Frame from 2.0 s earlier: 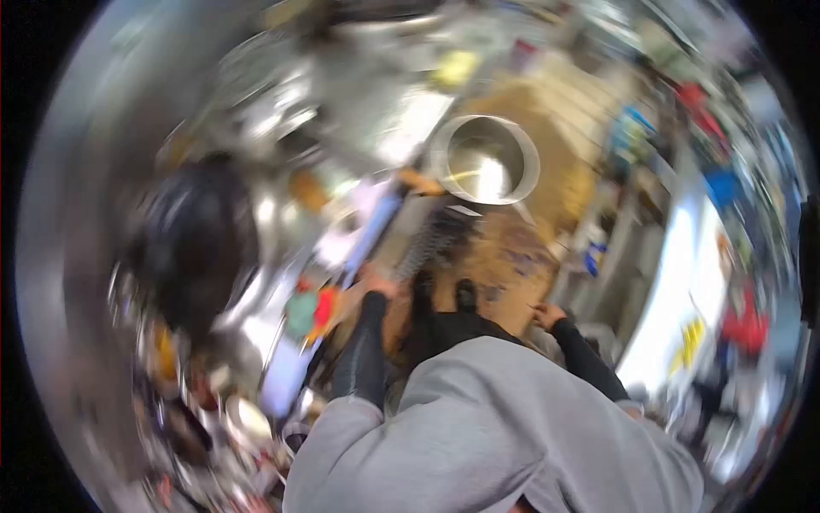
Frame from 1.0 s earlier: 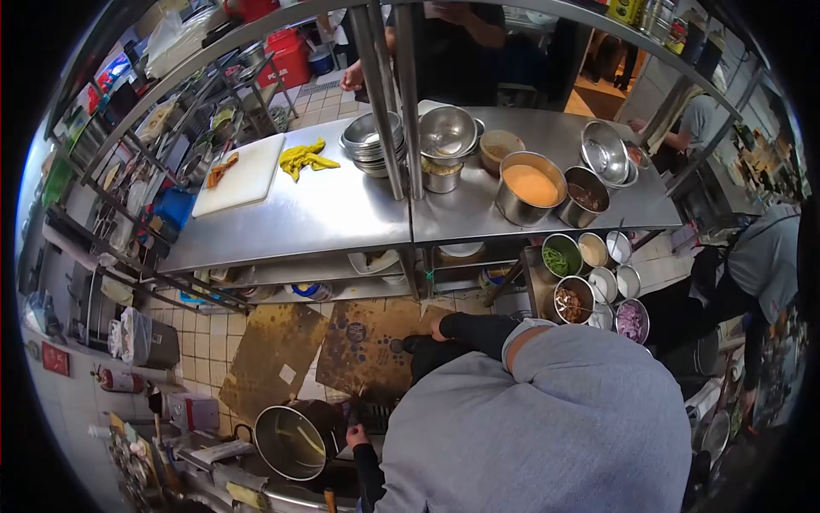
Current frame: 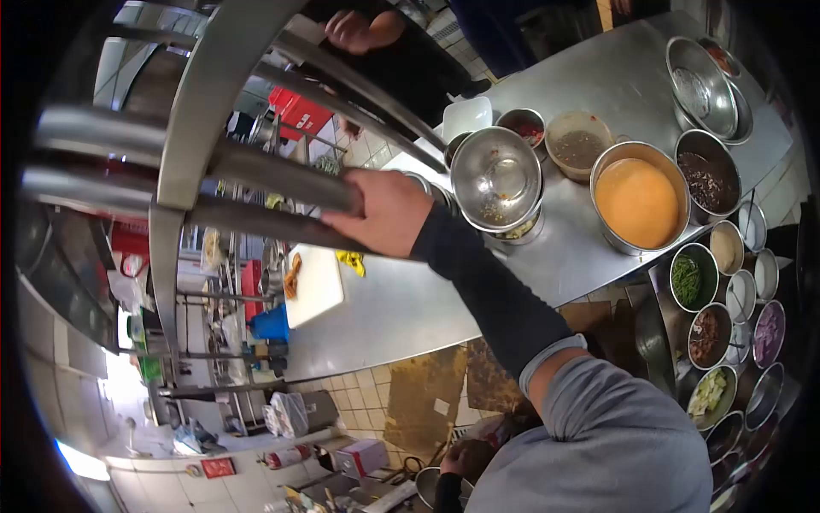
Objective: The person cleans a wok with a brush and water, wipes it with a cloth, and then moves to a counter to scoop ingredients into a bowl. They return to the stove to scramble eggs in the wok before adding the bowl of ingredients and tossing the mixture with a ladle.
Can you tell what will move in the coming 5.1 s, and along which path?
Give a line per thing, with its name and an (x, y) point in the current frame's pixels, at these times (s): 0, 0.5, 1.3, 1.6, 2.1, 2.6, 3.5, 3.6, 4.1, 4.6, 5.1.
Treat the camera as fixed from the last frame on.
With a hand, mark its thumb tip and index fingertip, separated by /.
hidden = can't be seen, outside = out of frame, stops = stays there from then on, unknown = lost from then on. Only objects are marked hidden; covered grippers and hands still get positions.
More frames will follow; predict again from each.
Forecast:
left hand: (468, 449)/(462, 448) (496, 422)/(490, 418) (504, 420)/(504, 411) (501, 406)/(499, 404) (505, 395)/(494, 394) (495, 395)/(492, 385) (508, 370)/(510, 356) (510, 366)/(512, 355) (496, 365)/(495, 359) (482, 357)/(484, 356) (477, 446)/(479, 446)
right hand: (331, 220)/(345, 198) (329, 218)/(348, 202) (341, 218)/(348, 200) (336, 220)/(344, 198) (335, 225)/(346, 198) (337, 224)/(352, 200) (330, 234)/(341, 202) (335, 232)/(346, 200) (385, 287)/(376, 233) (358, 434)/(358, 424) (391, 428)/(399, 427)

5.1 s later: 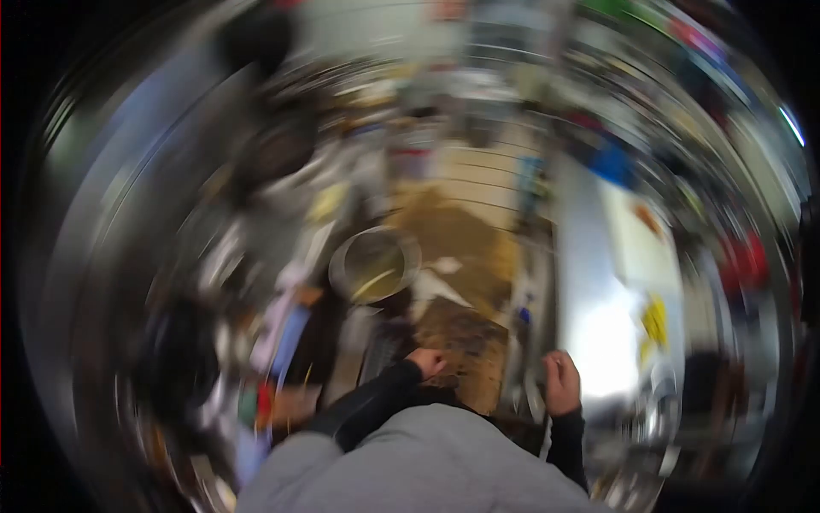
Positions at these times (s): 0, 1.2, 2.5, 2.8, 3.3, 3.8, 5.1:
large black wok: (177, 359) (145, 357) (168, 363) (171, 363) (180, 355) stops
steel ladle with wooden handle: hidden (235, 288) (235, 288) (235, 288) (235, 288) (235, 256) (266, 286)
left hand: (442, 364)/(438, 361) (196, 372)/(199, 375) (196, 373)/(199, 376) (196, 372)/(198, 376) (240, 396)/(237, 390) (319, 435)/(322, 438) (291, 417)/(292, 422)
right hand: (550, 364)/(544, 368) (321, 386)/(322, 381) (321, 389)/(325, 381) (315, 392)/(319, 382) (358, 306)/(361, 308) (261, 277)/(265, 275) (306, 308)/(309, 293)

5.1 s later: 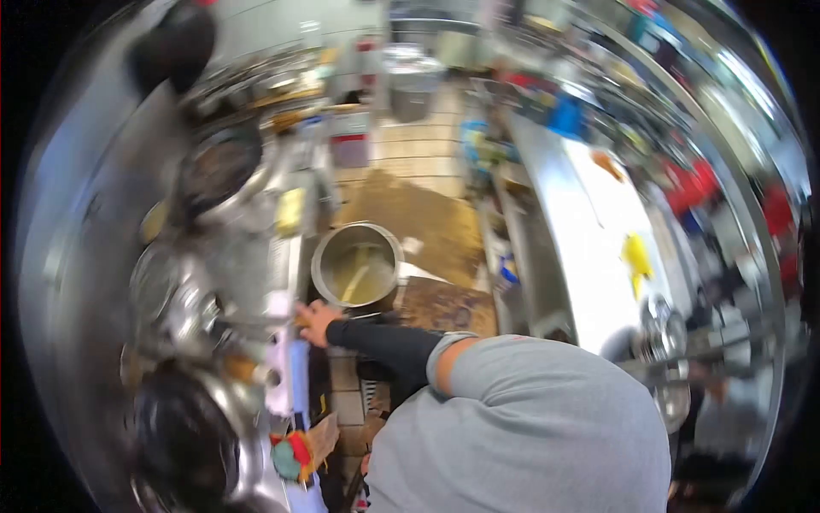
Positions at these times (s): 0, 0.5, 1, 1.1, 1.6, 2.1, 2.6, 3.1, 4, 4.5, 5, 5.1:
bamboo wok brush: (250, 371) (250, 371) (250, 371) (250, 371) (250, 371) (250, 371) (250, 371) (247, 371) (113, 382) (176, 425) (210, 458) (192, 428)
left hand: (324, 450)/(327, 454) (369, 423)/(369, 425) (407, 368)/(402, 375) (415, 373)/(410, 380) (380, 419)/(386, 423) (262, 471)/(252, 465) (240, 489)/(237, 487) (215, 448)/(221, 450) (220, 443)/(223, 449) stops
right hand: (309, 332)/(306, 314) (500, 353)/(505, 355) (487, 318)/(489, 316) (483, 309)/(484, 308) (466, 330)/(468, 327) (358, 417)/(358, 417) (274, 392)/(276, 389) (263, 368)/(242, 352) (137, 386)/(133, 378) (185, 413)/(180, 409) (201, 431)/(196, 434) (184, 409)/(179, 410)

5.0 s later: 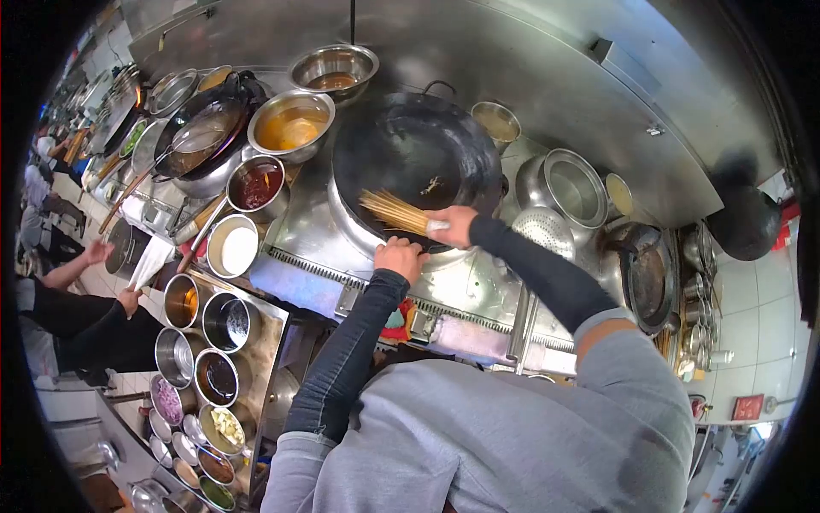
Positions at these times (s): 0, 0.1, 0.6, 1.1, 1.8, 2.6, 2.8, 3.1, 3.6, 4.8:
bamboo wok brush: (404, 215) (442, 207) (488, 171) (449, 209) (567, 119) (486, 295) hidden hidden hidden hidden
left hand: (427, 256)/(416, 253) (428, 256)/(417, 253) (428, 255)/(421, 250) (428, 256)/(422, 253) (425, 264)/(425, 248) (422, 286)/(423, 246) (406, 313)/(392, 283) (328, 410)/(305, 401) unknown
right hand: (443, 231)/(437, 214) (472, 215)/(468, 201) (499, 183)/(500, 176) (479, 212)/(471, 198) (561, 149)/(572, 139) (486, 333)/(490, 314) (477, 305)/(473, 283) (381, 337)/(358, 329) outside (344, 492)/(347, 486)

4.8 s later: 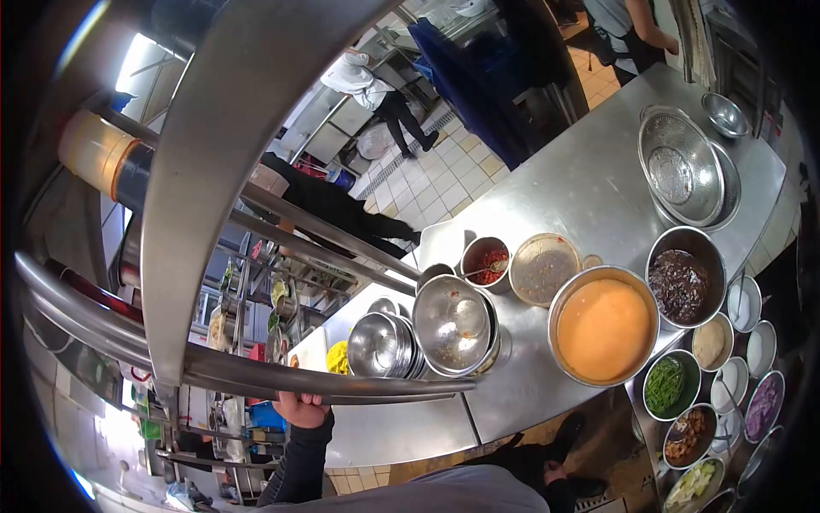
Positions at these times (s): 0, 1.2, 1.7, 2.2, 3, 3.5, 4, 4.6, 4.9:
right hand: (542, 464)/(543, 465) outside outside unknown

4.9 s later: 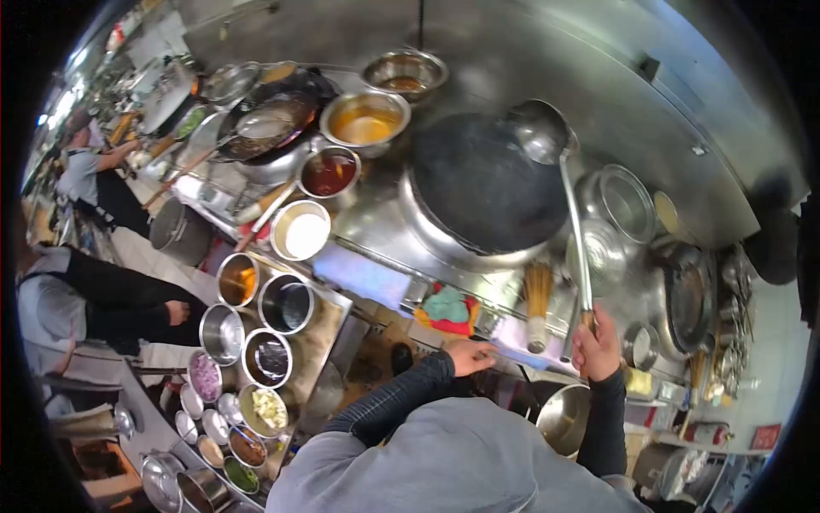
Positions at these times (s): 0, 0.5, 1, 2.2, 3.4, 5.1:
steel ladle with wooden handle: (574, 218) (400, 137) (438, 149) (489, 201) (559, 230) outside
left hand: (490, 367)/(492, 354) (356, 406)/(353, 406) (385, 364)/(382, 362) (408, 369)/(406, 357) (410, 400)/(405, 397) outside
right hand: (581, 327)/(589, 299) (407, 178)/(409, 174) (467, 175)/(446, 173) (501, 241)/(497, 242) (566, 293)/(566, 281) outside

